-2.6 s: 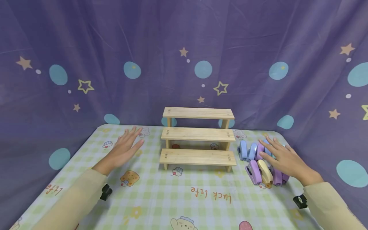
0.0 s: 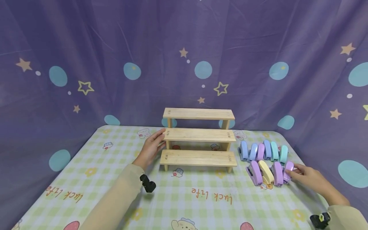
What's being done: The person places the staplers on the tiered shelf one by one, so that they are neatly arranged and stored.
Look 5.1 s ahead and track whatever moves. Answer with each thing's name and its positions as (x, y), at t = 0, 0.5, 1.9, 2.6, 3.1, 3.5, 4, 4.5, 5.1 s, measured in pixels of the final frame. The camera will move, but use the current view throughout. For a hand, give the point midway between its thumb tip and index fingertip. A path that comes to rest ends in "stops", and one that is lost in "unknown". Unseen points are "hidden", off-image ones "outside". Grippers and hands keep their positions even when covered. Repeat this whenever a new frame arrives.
purple stapler: (288, 171) (287, 171) (289, 164) (279, 147) (254, 133) (232, 125) (206, 118) (191, 108) (186, 105)
right hand: (285, 167) (282, 173) (286, 167) (275, 151) (252, 138) (229, 130) (203, 122) (187, 112) (182, 108)

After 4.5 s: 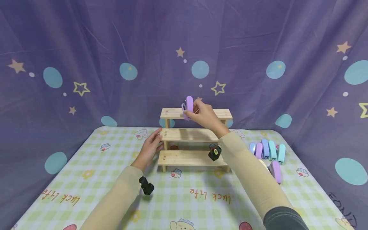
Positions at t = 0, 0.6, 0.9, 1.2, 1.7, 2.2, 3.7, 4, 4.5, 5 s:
right hand: (184, 112) (180, 108) (178, 109) (177, 110) (176, 111) (177, 108) (231, 135) (246, 148) (268, 162) (273, 169)

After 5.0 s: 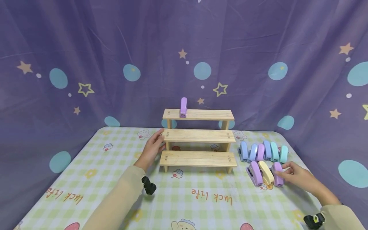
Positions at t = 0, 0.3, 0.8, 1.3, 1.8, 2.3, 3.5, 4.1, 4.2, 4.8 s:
purple stapler: (278, 174) (278, 174) (278, 174) (278, 174) (280, 166) (278, 155) (231, 127) (211, 111) (208, 108) (202, 106)
right hand: (275, 170) (273, 174) (273, 177) (274, 176) (276, 168) (273, 157) (227, 129) (208, 113) (205, 111) (198, 108)

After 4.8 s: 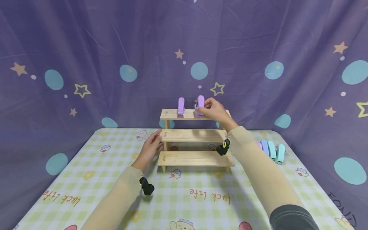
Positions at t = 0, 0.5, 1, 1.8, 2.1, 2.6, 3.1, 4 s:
right hand: (196, 108) (193, 109) (193, 109) (193, 108) (193, 107) (195, 106) (204, 111) (235, 140)

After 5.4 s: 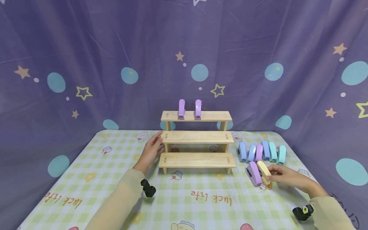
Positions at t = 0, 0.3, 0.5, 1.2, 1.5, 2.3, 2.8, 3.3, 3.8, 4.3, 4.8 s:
cream yellow stapler: (264, 172) (264, 173) (264, 173) (265, 166) (265, 159) (250, 136) (235, 119) (226, 106) (219, 105) (217, 108) (216, 109)
right hand: (261, 176) (261, 176) (261, 176) (263, 170) (264, 163) (247, 141) (232, 124) (223, 110) (215, 108) (214, 111) (213, 112)

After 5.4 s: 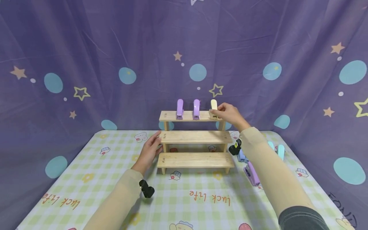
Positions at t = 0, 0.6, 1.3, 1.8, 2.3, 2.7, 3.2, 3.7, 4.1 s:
right hand: (210, 112) (211, 110) (223, 118) (236, 135) (248, 156) (251, 168) (252, 175) stops

